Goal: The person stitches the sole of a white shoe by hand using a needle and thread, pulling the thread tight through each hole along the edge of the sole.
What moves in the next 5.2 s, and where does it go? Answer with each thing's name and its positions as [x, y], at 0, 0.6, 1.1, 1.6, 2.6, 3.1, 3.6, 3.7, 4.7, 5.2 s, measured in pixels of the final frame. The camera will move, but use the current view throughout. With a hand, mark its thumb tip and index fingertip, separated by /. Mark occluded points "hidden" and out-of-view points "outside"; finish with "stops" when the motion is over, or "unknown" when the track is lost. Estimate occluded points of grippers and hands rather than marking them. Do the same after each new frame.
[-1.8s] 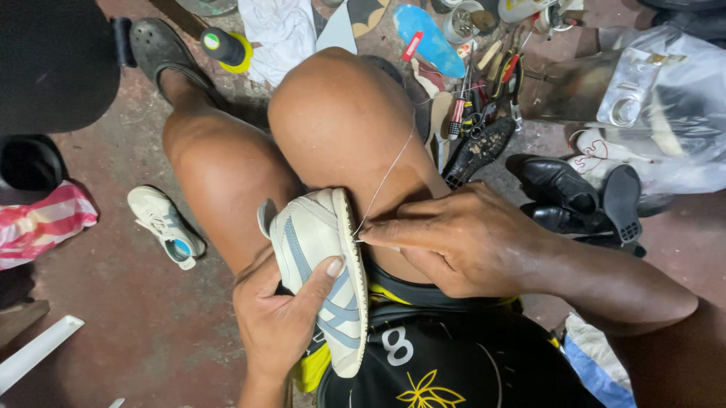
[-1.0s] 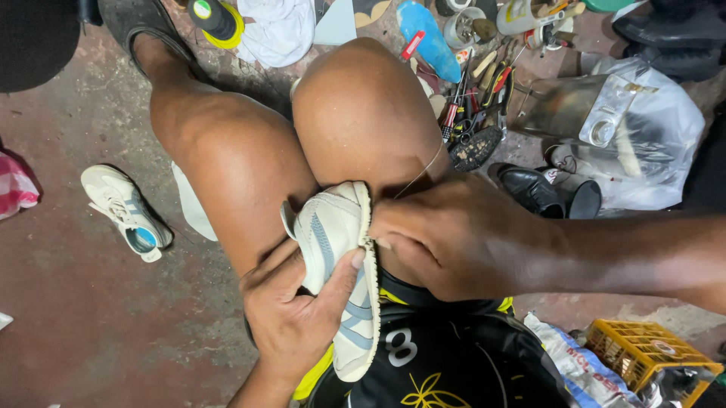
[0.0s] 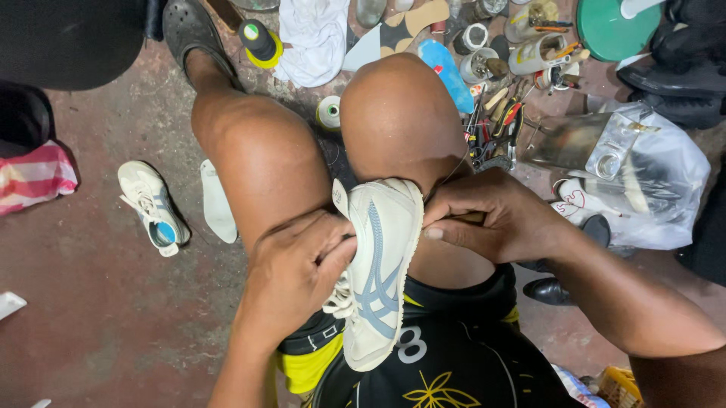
white sneaker with blue-grey stripes: [378, 266] [367, 261] [361, 260] [360, 255] [356, 261] [356, 222] [386, 246] [386, 246] [363, 244] [351, 259]
stitching awl with wooden handle: [454, 218] [439, 222] [405, 223] [402, 220] [475, 184] [444, 218] [425, 229] [468, 238] [471, 228] [473, 222]
white stitching thread: [454, 172] [317, 246] [428, 176] [427, 173] [427, 200] [435, 212] [399, 226] [424, 238] [383, 239] [427, 222]
left hand: [354, 239]/[346, 226] [274, 236]/[296, 242] [334, 231]/[345, 234] [338, 237]/[347, 240] [315, 227]/[326, 215] [434, 233]/[431, 221] [358, 259]/[349, 221] [383, 252]/[380, 205] [430, 261]/[376, 177] [288, 229]/[286, 214]
right hand: [432, 235]/[429, 226] [429, 227]/[416, 219] [437, 238]/[413, 218] [437, 238]/[409, 212] [463, 186]/[504, 186] [456, 224]/[489, 218] [430, 233]/[431, 224] [449, 248]/[451, 242] [598, 133]/[596, 112] [469, 213]/[432, 178]

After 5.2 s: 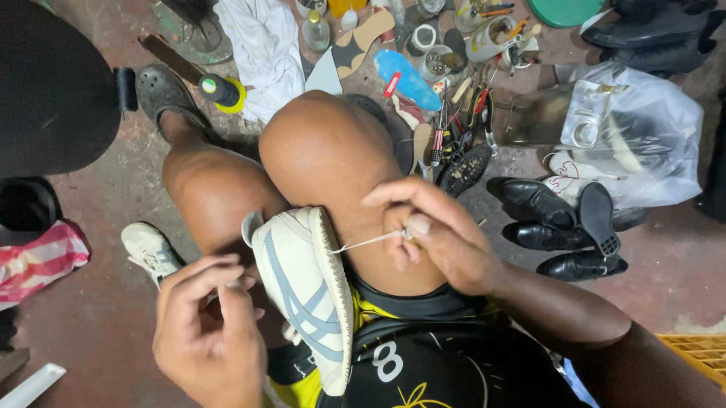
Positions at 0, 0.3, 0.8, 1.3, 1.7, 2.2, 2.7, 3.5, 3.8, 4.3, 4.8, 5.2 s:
white sneaker with blue-grey stripes: [306, 289] [324, 300] [318, 297] [317, 300] [320, 292] [318, 288] [324, 290] [316, 286] [304, 312] [311, 311] [308, 298] [304, 280]
stitching awl with wooden handle: [408, 235] [375, 252] [373, 248] [376, 255] [383, 247] [390, 240] [413, 213] [421, 207] [460, 173] [320, 282] [318, 271] [332, 252]
white stitching thread: [369, 241] [356, 253] [243, 290] [226, 259] [361, 251] [357, 250] [355, 245] [366, 234] [360, 192] stops
left hand: [240, 273]/[234, 260] [298, 282]/[308, 277] [194, 301]/[191, 345] [288, 280]/[287, 266] [284, 276]/[283, 278] [277, 289]/[288, 264] [300, 284]/[283, 289] [312, 279]/[309, 262] [259, 283]/[280, 253] [274, 285]/[292, 250] [280, 279]/[292, 252] [305, 270]/[302, 253]
right hand: [401, 228]/[364, 199] [337, 296]/[323, 221] [327, 280]/[312, 219] [347, 302]/[337, 198] [368, 296]/[353, 203] [375, 249]/[380, 246] [406, 202]/[403, 224] [431, 181]/[410, 215] [449, 159]/[431, 151] [359, 286]/[325, 273] [355, 280]/[323, 261] [367, 267]/[337, 247]

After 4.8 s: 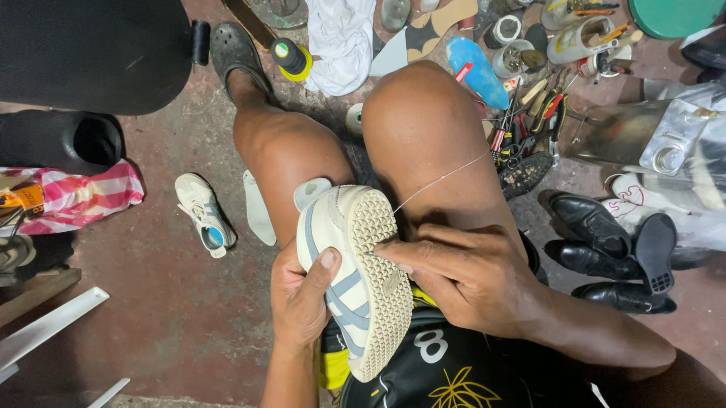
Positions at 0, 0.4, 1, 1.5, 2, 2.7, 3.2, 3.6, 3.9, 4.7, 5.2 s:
white sneaker with blue-grey stripes: [357, 278] [356, 260] [360, 255] [353, 255] [368, 269] [380, 260] [385, 267] [369, 261] [372, 254] [375, 252] [380, 249]
stitching awl with wooden handle: [377, 253] [392, 237] [395, 233] [403, 236] [412, 238] [455, 216] [485, 214] [418, 232] [402, 225] [452, 201] [481, 186]
white stitching thread: [437, 181] [437, 181] [437, 181] [437, 181] [437, 181] [280, 225] [344, 208] [391, 196] [433, 184] [446, 178] [439, 202]
left hand: [331, 254]/[343, 229] [357, 249]/[354, 231] [377, 249]/[360, 232] [368, 241]/[346, 208] [196, 243]/[207, 249] [361, 257]/[350, 242] [337, 293]/[351, 286] [345, 249]/[350, 245] [340, 251]/[345, 254] [341, 255]/[340, 258] [332, 242]/[335, 233]
right hand: [411, 269]/[385, 245] [424, 258]/[399, 233] [431, 258]/[399, 230] [391, 237]/[391, 226] [422, 241]/[409, 231] [429, 229]/[429, 220] [461, 230]/[462, 223] [428, 236]/[414, 227] [421, 230]/[405, 225] [404, 242]/[423, 226] [467, 189]/[509, 191]

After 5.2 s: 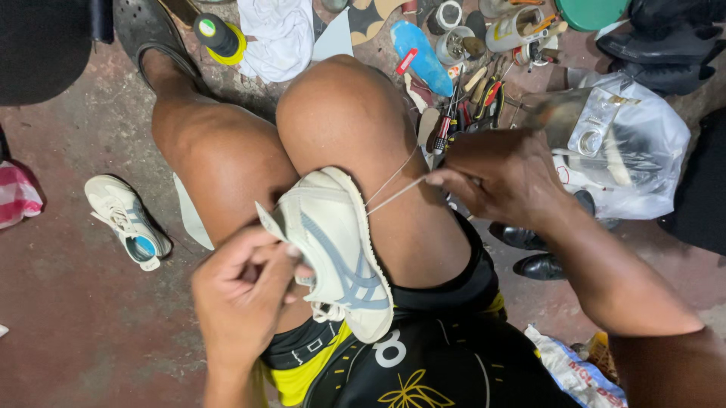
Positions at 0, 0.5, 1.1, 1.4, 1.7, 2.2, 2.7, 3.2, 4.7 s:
white sneaker with blue-grey stripes: [338, 249] [326, 220] [320, 242] [312, 248] [311, 250] [311, 251] [321, 266] [316, 253] [331, 252]
stitching awl with wooden handle: [437, 177] [409, 231] [437, 240] [418, 236] [495, 139] [461, 172] [417, 215] [376, 214] hidden
white stitching thread: [395, 195] [387, 182] [401, 236] [382, 240] [397, 198] [374, 224] [379, 219] [264, 266] [371, 206]
left hand: [285, 247]/[286, 235] [390, 239]/[387, 224] [363, 270]/[381, 225] [396, 263]/[377, 186] [396, 268]/[359, 192] [393, 261]/[331, 178] [260, 264]/[269, 255] [249, 271]/[224, 319] [141, 270]/[128, 264]
right hand: [423, 181]/[463, 181] [415, 243]/[442, 222] [435, 247]/[437, 239] [395, 244]/[392, 230] [479, 140]/[479, 128] [492, 181]/[491, 158] [409, 218]/[387, 179] [325, 255]/[322, 183] [360, 249]/[363, 190]

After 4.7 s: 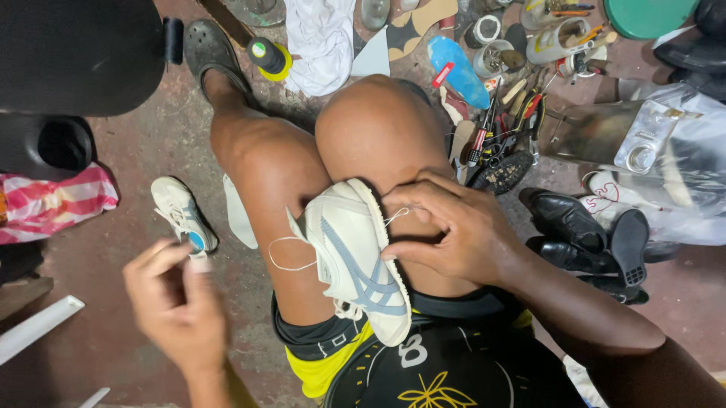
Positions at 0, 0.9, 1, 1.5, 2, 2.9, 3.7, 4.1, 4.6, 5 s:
white sneaker with blue-grey stripes: [357, 256] [356, 261] [356, 257] [352, 253] [352, 263] [342, 267] [345, 280] [342, 270] [340, 260] [341, 255]
stitching awl with wooden handle: hidden hidden hidden [473, 198] [421, 217] [501, 182] [359, 263] [367, 254] [380, 240] [377, 239]
white stitching thread: [397, 214] [398, 215] [394, 216] [405, 216] [383, 246] [427, 194] [259, 251] stops
left hand: [196, 260]/[186, 255] [326, 260]/[316, 263] [323, 255]/[309, 267] [322, 265]/[323, 232] [351, 262]/[347, 246] [305, 259]/[315, 228] [310, 264]/[324, 237] [321, 258]/[329, 237] [350, 252]/[343, 236] [356, 252]/[344, 236]
right hand: [386, 255]/[390, 199] [383, 256]/[386, 207] [382, 257]/[387, 205] [445, 210]/[450, 215] [411, 216]/[416, 234] [524, 153]/[500, 149] [388, 270]/[372, 259] [399, 270]/[376, 250] [415, 250]/[388, 231] [410, 252]/[380, 231]

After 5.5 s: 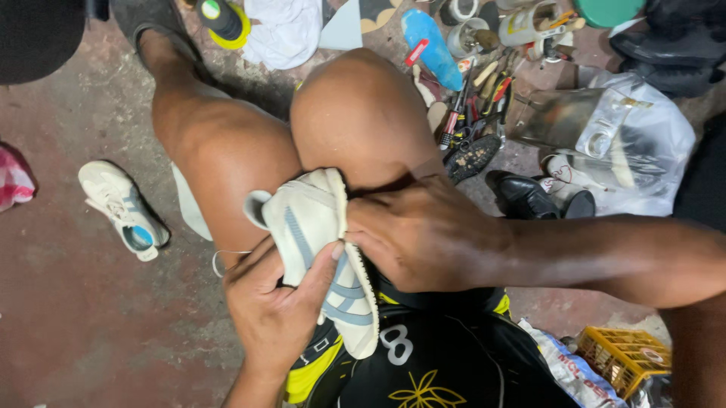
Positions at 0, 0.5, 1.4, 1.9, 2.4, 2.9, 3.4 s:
white sneaker with blue-grey stripes: [323, 255] [330, 273] [340, 280] [332, 263] stops
stitching awl with wooden handle: [375, 240] [378, 243] [403, 230] [373, 230] [366, 221] [366, 220] hidden
white stitching thread: [227, 256] [226, 267] [249, 290] [247, 232] hidden hidden hidden
left hand: [334, 246]/[317, 235] [141, 270]/[165, 273] [179, 298]/[188, 292] [298, 247]/[303, 253] [301, 245]/[311, 249] [303, 250]/[314, 246] [300, 253]/[312, 255]
right hand: [351, 239]/[346, 224] [394, 247]/[372, 238] [389, 244]/[375, 240] [392, 237]/[375, 227] [401, 237]/[372, 219] [406, 240]/[374, 220] [389, 250]/[385, 227]

